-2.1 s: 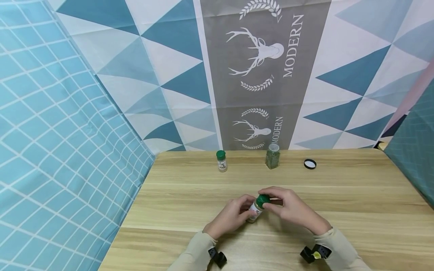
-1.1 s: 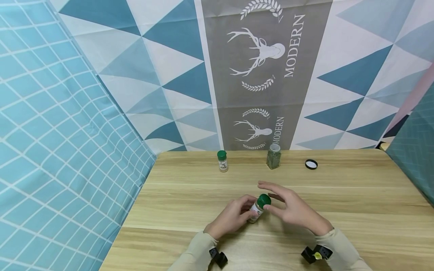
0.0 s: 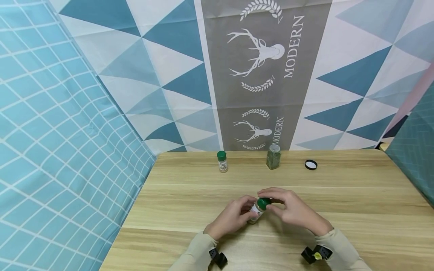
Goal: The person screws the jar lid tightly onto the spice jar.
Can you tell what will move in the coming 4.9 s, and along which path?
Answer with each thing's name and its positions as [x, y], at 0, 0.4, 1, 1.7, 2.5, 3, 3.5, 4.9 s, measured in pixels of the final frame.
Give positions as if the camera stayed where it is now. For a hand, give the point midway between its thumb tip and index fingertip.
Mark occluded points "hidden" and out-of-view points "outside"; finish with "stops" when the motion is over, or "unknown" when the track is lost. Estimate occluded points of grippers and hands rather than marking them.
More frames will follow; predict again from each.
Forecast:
spice jar with green lid: [258, 210] [259, 209] [260, 209] [259, 209] [258, 210] [257, 209] [255, 207] [254, 199]
right hand: [259, 204] [259, 203] [259, 198] [260, 202] [260, 203] [254, 204] [250, 203] [248, 199]

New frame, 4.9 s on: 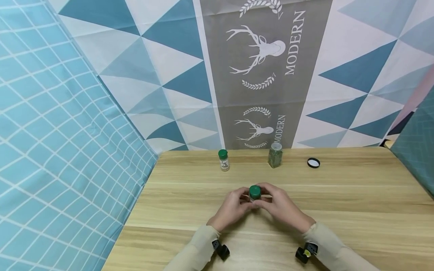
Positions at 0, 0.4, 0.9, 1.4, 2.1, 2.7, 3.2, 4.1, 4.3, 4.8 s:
spice jar with green lid: [255, 198] [254, 190] [252, 181] [251, 177] [249, 170] [248, 164] [248, 161] stops
left hand: [254, 200] [251, 193] [249, 185] [247, 178] [245, 171] [244, 165] [244, 160] [240, 163] [240, 167] [242, 163]
right hand: [249, 197] [249, 188] [248, 181] [247, 175] [245, 167] [244, 161] [244, 158] [250, 157] [251, 162] [265, 149]

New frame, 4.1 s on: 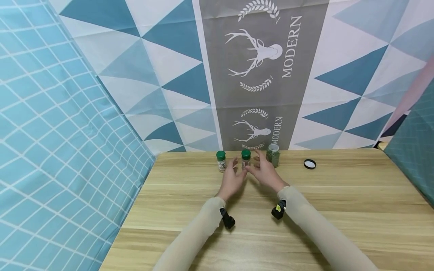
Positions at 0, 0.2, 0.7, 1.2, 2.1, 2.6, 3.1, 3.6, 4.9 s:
glass jar of green herbs: [273, 156] [273, 156] [273, 156] [273, 156] [272, 157] [270, 163] [269, 168] [264, 177] [261, 180]
left hand: [238, 164] [237, 168] [240, 163] [248, 162] [253, 172] [255, 175] [256, 174] [260, 179] [259, 182]
right hand: [248, 158] [249, 163] [262, 150] [275, 139] [269, 150] [267, 157] [265, 163] [260, 172] [257, 178]

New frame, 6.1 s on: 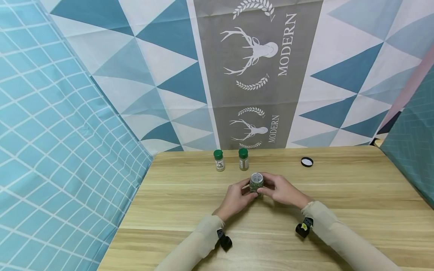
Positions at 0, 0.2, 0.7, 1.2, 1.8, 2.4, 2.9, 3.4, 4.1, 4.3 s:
glass jar of green herbs: [256, 184] [256, 185] [255, 187] [255, 189] [255, 191] [255, 195] [255, 197] [255, 200] [255, 203] [255, 204]
left hand: [253, 187] [253, 188] [253, 190] [254, 192] [253, 195] [253, 199] [253, 202] [253, 206] stops
right hand: [252, 184] [252, 185] [252, 187] [251, 189] [251, 192] [252, 196] [252, 199] [252, 202] stops

